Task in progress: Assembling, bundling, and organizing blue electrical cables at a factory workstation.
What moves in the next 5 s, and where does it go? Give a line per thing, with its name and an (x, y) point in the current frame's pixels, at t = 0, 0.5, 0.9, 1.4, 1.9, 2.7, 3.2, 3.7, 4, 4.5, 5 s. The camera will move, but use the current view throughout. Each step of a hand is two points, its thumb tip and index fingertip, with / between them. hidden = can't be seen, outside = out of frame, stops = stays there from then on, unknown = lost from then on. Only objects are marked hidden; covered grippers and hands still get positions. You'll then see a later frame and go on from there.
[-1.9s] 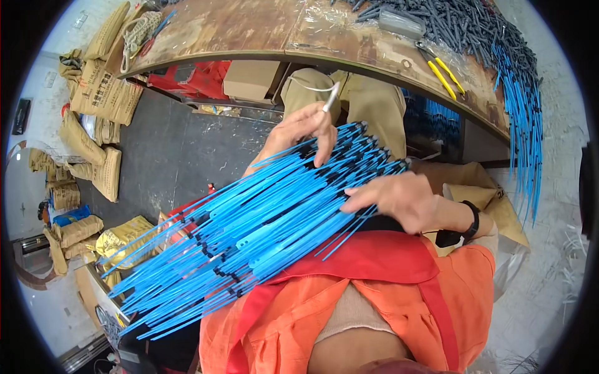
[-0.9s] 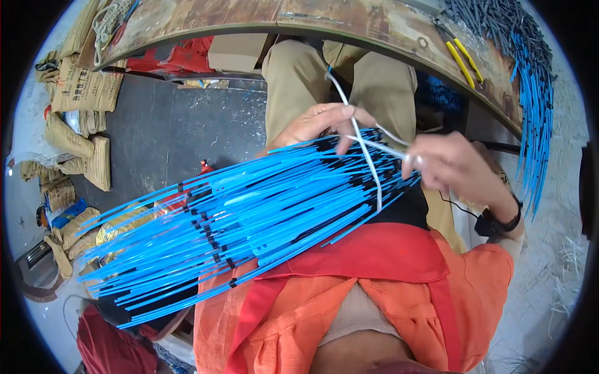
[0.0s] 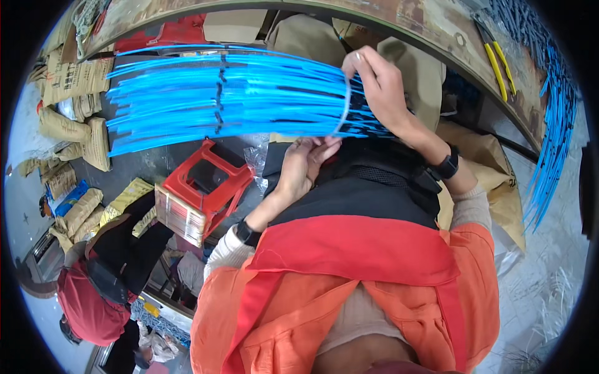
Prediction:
large bundle of blue rods: (257, 96) (272, 136) (301, 147) (309, 141) (300, 142) (331, 194) (308, 203) (317, 195) (323, 199) (336, 189) (339, 185)
white tying strap: (345, 103) (333, 116) (353, 123) (335, 123) (311, 140) (350, 147) (373, 151) (365, 141) (422, 155) (383, 145) (385, 145)
left hand: (320, 138)/(325, 144) (351, 155)/(345, 154) (354, 80)/(352, 97) (313, 68)/(314, 83) (297, 81)/(299, 95) (375, 178)/(380, 175) (396, 194)/(401, 194) (405, 175)/(406, 173) (406, 170)/(406, 167) (369, 140)/(373, 137) (379, 137)/(371, 144)
right hand: (352, 63)/(350, 74) (335, 86)/(335, 87) (374, 59)/(371, 62) (374, 182)/(381, 179) (361, 164)/(368, 166) (362, 128)/(365, 124) (359, 133)/(366, 135) (357, 122)/(359, 118) (362, 121)/(363, 117) (386, 137)/(386, 132) (386, 146)/(387, 142)

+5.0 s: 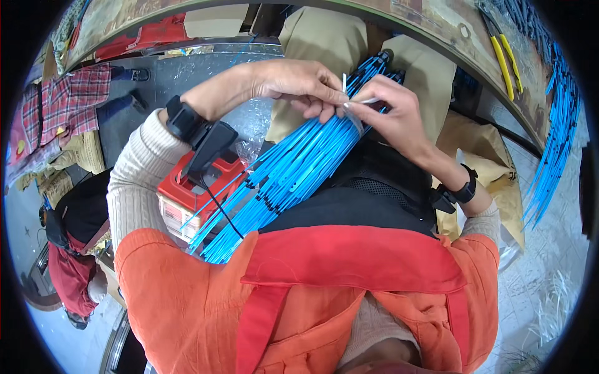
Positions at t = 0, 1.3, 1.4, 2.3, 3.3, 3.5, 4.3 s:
large bundle of blue rods: (299, 164) (167, 22) (166, 23) (247, 25) (277, 119) (266, 119) (256, 161)
white tying strap: (352, 112) (290, 55) (289, 55) (322, 67) (334, 92) (335, 89) hidden
left hand: (344, 104)/(336, 113) (284, 32)/(275, 42) (287, 33)/(278, 44) (307, 58)/(304, 60) (328, 81)/(330, 78) (327, 77)/(329, 74) (271, 70)/(277, 72)
right hand: (352, 113)/(353, 109) (315, 71)/(321, 67) (314, 69)/(320, 66) (334, 66)/(332, 57) (342, 76)/(336, 66) (345, 75)/(339, 64) (313, 111)/(267, 97)

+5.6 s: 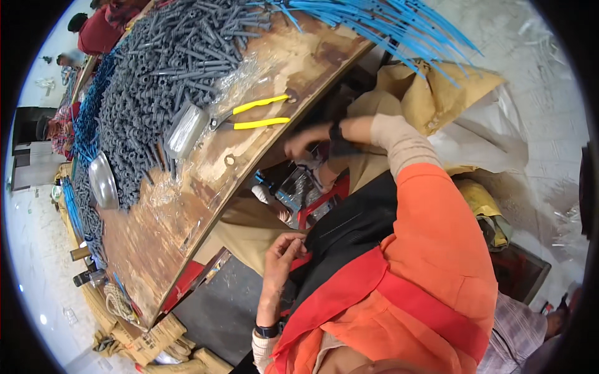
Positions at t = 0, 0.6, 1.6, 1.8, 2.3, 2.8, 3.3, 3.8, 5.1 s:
left hand: (290, 248)/(294, 244) (315, 258)/(322, 253) (315, 257)/(321, 252) (312, 252)/(318, 247) (298, 264)/(302, 258) (311, 239)/(314, 234) (297, 252)/(300, 247) (317, 236)/(321, 232) (235, 199)/(227, 175)
right hand: (279, 161)/(277, 164) (301, 202)/(300, 195) (320, 243)/(314, 236) (319, 241)/(313, 236) (308, 249)/(303, 244) (317, 238)/(310, 236) (313, 242)/(309, 239) (327, 219)/(322, 224) (306, 157)/(303, 160)

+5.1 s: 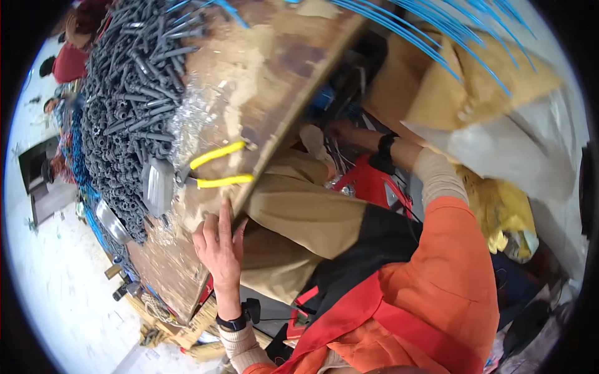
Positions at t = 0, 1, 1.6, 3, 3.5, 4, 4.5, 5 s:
small bunch of blue rods: hidden hidden hidden outside (141, 284) (182, 238) (182, 228) (178, 320)
left hand: (239, 224)/(224, 206) (249, 237)/(243, 217) (251, 243)/(240, 223) (251, 264)/(244, 259) (152, 295)/(131, 281) (159, 232)/(157, 220) (147, 217)/(144, 204) (176, 336)/(171, 320)
right hand: (333, 130)/(329, 134) (260, 118)/(260, 125) (292, 133)/(291, 140) outside (162, 284)/(151, 275) outside (173, 209)/(172, 196) outside

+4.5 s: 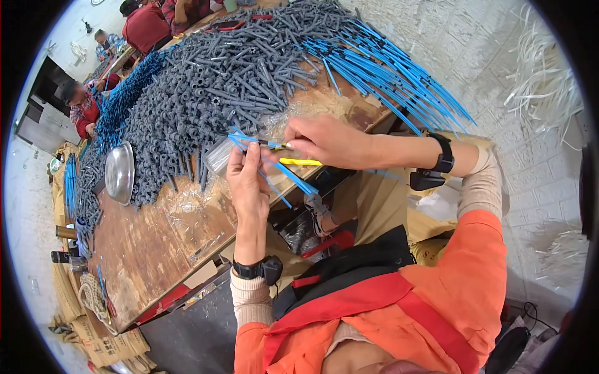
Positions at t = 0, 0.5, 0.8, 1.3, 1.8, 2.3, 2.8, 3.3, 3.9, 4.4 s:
small bunch of blue rods: (276, 166) (261, 209) (283, 182) (247, 242) (264, 192) (273, 165) (259, 234) (271, 169) (263, 185) (255, 181)
left hand: (249, 148)/(248, 141) (245, 226)/(238, 217) (223, 143)/(228, 130) (201, 250)/(210, 247) (248, 180)/(252, 172) (259, 118)/(254, 106) (255, 243)/(254, 238) (253, 125)/(245, 118) (247, 175)/(250, 168) (237, 157)/(237, 145)
right hand: (296, 144)/(296, 139) (351, 50)/(352, 47) (282, 110)/(288, 106) (339, 72)/(340, 71) (348, 46)/(348, 46) (297, 107)/(294, 96) (338, 51)/(341, 50) (284, 112)/(281, 102) (328, 51)/(334, 49) (321, 24)/(325, 27)

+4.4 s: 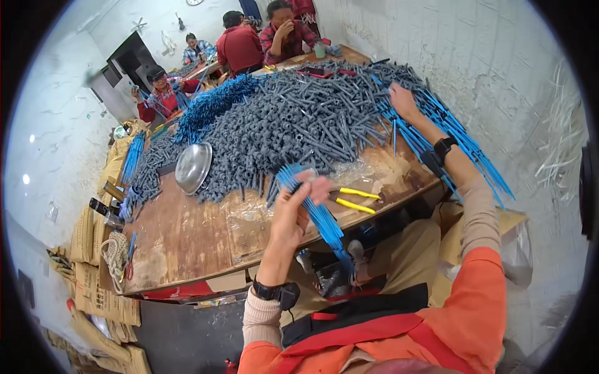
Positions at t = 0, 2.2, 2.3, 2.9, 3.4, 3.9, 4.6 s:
small bunch of blue rods: (316, 210) (299, 226) (297, 226) (295, 249) (303, 262) (322, 284) (307, 245)
yellow-handled pliers: (351, 198) (351, 198) (351, 198) (351, 198) (340, 193) (343, 192) (347, 191)
left hand: (308, 187)/(310, 178) (290, 202)/(293, 191) (280, 186)/(283, 176) (279, 226)/(276, 215) (303, 234)/(304, 219) (330, 278)/(335, 268) (317, 250)/(323, 243)
right hand: (390, 92)/(393, 95) (386, 108)/(391, 108) (364, 125)/(364, 117) (314, 246)/(312, 240) (351, 197)/(349, 187) (311, 190)/(309, 184) (297, 178)/(296, 174)

